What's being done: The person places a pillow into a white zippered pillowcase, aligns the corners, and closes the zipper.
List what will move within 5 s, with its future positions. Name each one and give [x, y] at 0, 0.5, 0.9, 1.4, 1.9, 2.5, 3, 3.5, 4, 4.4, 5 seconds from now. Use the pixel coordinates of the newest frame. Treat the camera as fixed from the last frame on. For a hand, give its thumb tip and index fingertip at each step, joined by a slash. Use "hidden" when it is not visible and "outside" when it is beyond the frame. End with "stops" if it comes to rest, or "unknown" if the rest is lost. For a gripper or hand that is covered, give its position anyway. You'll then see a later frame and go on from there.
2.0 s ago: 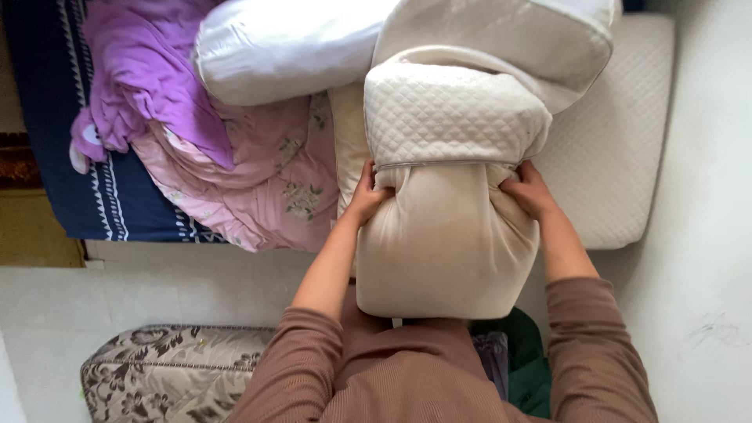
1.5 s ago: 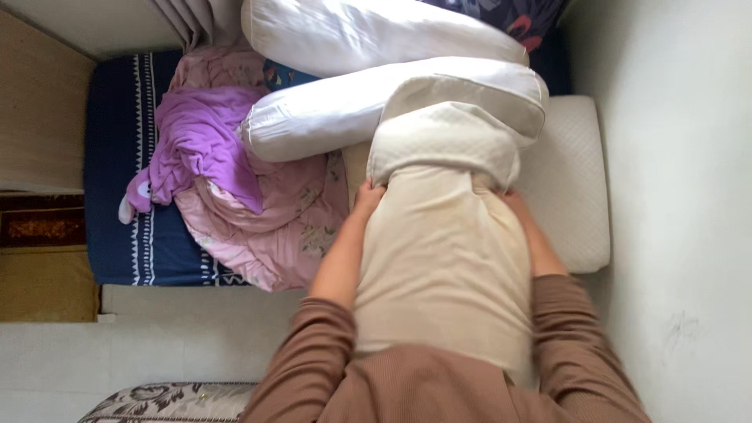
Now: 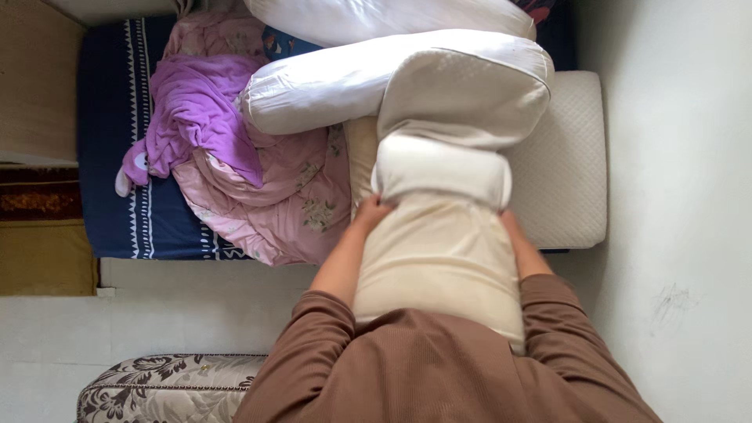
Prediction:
beige foam pillow: [437, 249] [442, 209] [431, 239] [428, 243] [430, 235] [421, 227] [429, 227] [430, 220] [430, 223] [434, 228] [436, 237]
white quilted zippered pillowcase: [452, 132] [457, 60] [431, 127] [425, 128] [427, 117] [416, 113] [418, 114] [420, 104] [422, 106] [427, 108] [426, 118]
left hand: [398, 202]/[393, 192] [387, 167]/[381, 157] [372, 210]/[382, 198] [375, 218]/[375, 203] [373, 208]/[374, 202] [354, 205]/[356, 194] [373, 195]/[374, 178] [377, 181]/[380, 167] [376, 184]/[382, 173] [354, 195]/[362, 174] [390, 205]/[387, 194]
right hand: [485, 194]/[493, 188] [493, 163]/[503, 158] [482, 184]/[487, 164] [467, 209]/[467, 194] [479, 206]/[473, 191] [476, 207]/[472, 201] [472, 197]/[469, 190] [473, 196]/[469, 189] [475, 199]/[473, 190] [492, 199]/[490, 184] [482, 201]/[481, 194]

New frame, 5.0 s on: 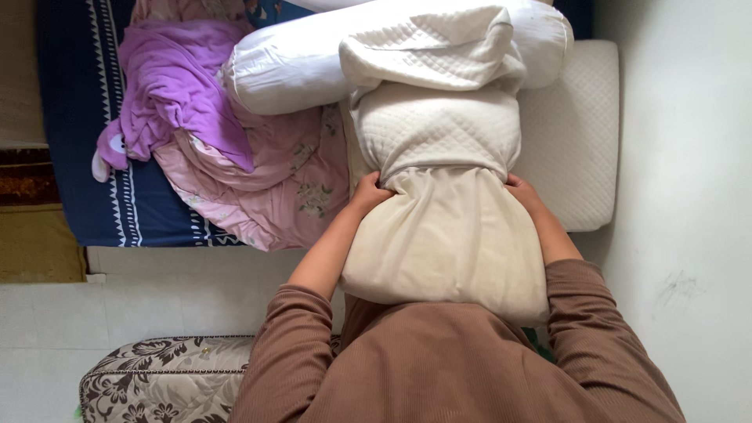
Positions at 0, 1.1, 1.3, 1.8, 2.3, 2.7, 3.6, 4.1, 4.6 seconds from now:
beige foam pillow: [444, 223] [456, 177] [451, 195] [458, 202] [458, 197] [458, 193] [448, 189] [455, 190] [454, 199]
white quilted zippered pillowcase: [435, 94] [448, 41] [442, 70] [449, 75] [455, 68] [446, 65] [440, 63] [444, 62] [443, 69]
left hand: [397, 190]/[392, 178] [396, 148]/[398, 138] [381, 184]/[389, 166] [396, 185]/[394, 164] [383, 169]/[383, 160] [390, 157]/[378, 156] [370, 179]/[376, 163] [383, 168]/[379, 149] [386, 177]/[387, 168]
right hand: [494, 184]/[491, 177] [518, 138]/[514, 137] [508, 171]/[505, 161] [509, 176]/[508, 151] [520, 161]/[522, 156] [525, 137]/[526, 133] [517, 166]/[510, 155] [517, 167]/[510, 156] [519, 179]/[512, 169]

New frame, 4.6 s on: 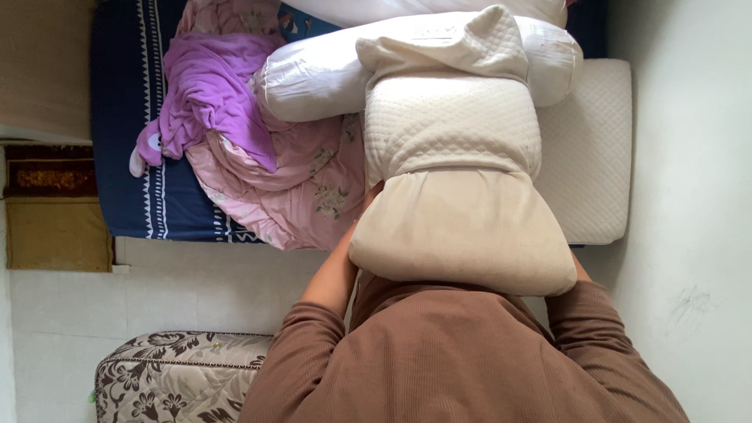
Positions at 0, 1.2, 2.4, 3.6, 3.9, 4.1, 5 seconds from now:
beige foam pillow: [458, 214] [458, 195] [469, 200] [415, 181] [442, 182] [424, 192] [401, 213]
white quilted zippered pillowcase: [451, 96] [446, 86] [465, 90] [441, 76] [424, 77] [398, 85] [374, 112]
left hand: [396, 191]/[398, 183] [398, 187]/[390, 179] [401, 200]/[403, 198] [423, 234]/[439, 179] [436, 217]/[419, 179] [417, 230]/[402, 194] [393, 210]/[374, 199]
right hand: [519, 197]/[513, 189] [509, 172]/[505, 168] [522, 188]/[515, 186] [454, 164]/[446, 166] [471, 151]/[465, 153] [442, 167]/[440, 160] [407, 187]/[410, 183]

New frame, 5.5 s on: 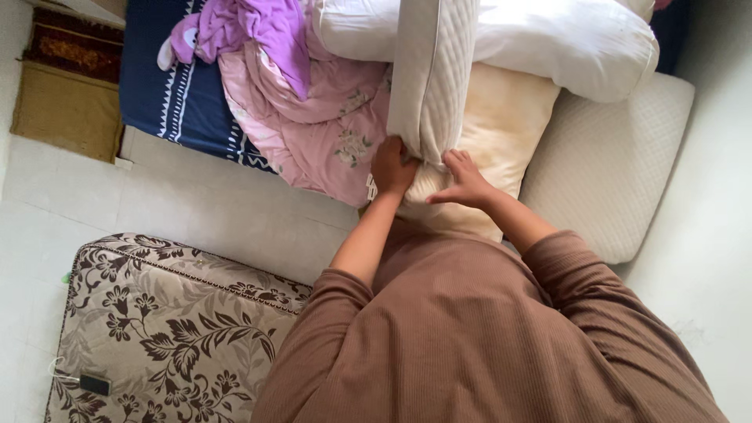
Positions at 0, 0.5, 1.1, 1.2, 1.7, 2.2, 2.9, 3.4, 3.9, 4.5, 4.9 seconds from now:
beige foam pillow: [427, 180] [457, 184] [518, 145] [526, 144] [524, 166] [540, 171] [574, 168] [620, 192] [604, 173] hidden hidden
white quilted zippered pillowcase: [432, 71] [494, 13] [556, 8] [568, 16] [564, 57] [568, 62] [587, 58] [592, 53] [590, 34] [523, 97] [517, 115]
left hand: [414, 157]/[403, 149] [470, 125]/[463, 121] [452, 154]/[444, 135] [431, 153]/[423, 139] [453, 139]/[462, 129] [493, 150]/[496, 143] [533, 145]/[529, 143] [535, 155]/[534, 145] [507, 134]/[508, 129] [439, 192]/[417, 160] [430, 196]/[420, 195]
right hand: [432, 200]/[443, 163] [471, 147]/[493, 125] [617, 124]/[631, 123] [630, 130]/[639, 132] [607, 196]/[636, 183] [511, 197]/[516, 176] [546, 188]/[557, 195] [553, 158]/[557, 159] [515, 142]/[524, 132] [463, 204]/[455, 193] [509, 225]/[511, 224]

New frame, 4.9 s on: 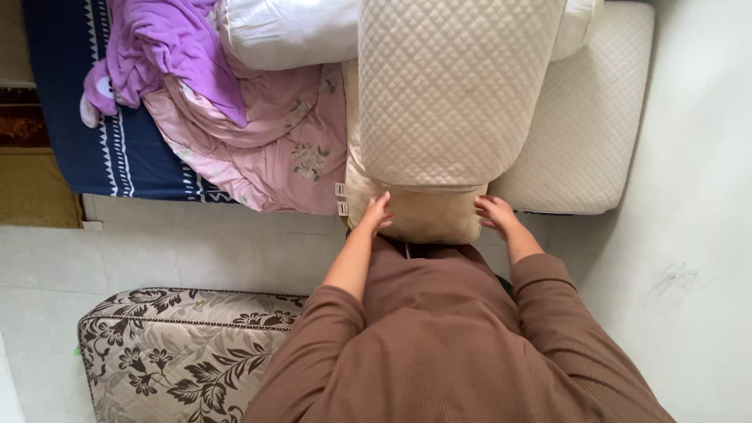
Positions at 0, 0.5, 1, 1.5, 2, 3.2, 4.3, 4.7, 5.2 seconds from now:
beige foam pillow: hidden hidden [530, 66] [495, 108] [550, 54] [525, 64] [549, 43] [518, 101] [504, 86]
white quilted zippered pillowcase: [452, 82] [448, 71] outside [493, 68] [530, 55] [507, 66] [526, 44] [515, 94] [502, 78]
left hand: [390, 190]/[382, 190] [376, 153]/[388, 151] [293, 79]/[328, 14] [420, 108]/[405, 63] [505, 137]/[542, 73] [441, 81]/[423, 74] [441, 98]/[387, 78] [415, 140]/[386, 116] [373, 93]/[344, 69]
right hand: [475, 197]/[479, 193] [497, 153]/[480, 160] [749, 93]/outside [614, 107]/[623, 55] [547, 134]/[562, 113] [607, 114]/[669, 86] [662, 98]/[744, 87] [621, 141]/[701, 137] [648, 72]/[713, 55]

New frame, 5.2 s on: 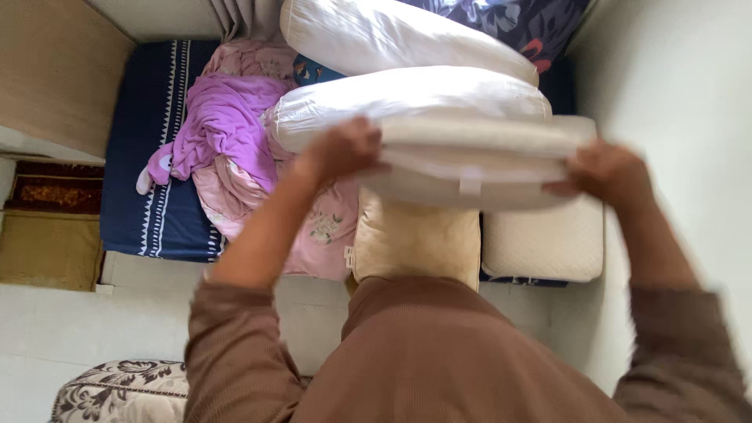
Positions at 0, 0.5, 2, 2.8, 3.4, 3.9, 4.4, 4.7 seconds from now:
beige foam pillow: [470, 159] [467, 153] [409, 215] [429, 224] [432, 226] [425, 227] [421, 233] [415, 227]
white quilted zippered pillowcase: [472, 162] [472, 150] [415, 229] [428, 235] [431, 234] [425, 236] [422, 241] [416, 239]
left hand: [384, 156]/[366, 140] [375, 147]/[353, 138] [482, 292]/[450, 250] [519, 268]/[515, 258] [527, 266]/[530, 256] [520, 267]/[514, 262] [534, 267]/[526, 263] [526, 261]/[519, 257]
right hand: [560, 157]/[595, 149] [567, 189]/[617, 199] [506, 272]/[527, 266] [523, 260]/[538, 247] [530, 262]/[546, 247] [527, 266]/[546, 253] [521, 262]/[536, 257] [523, 259]/[535, 256]

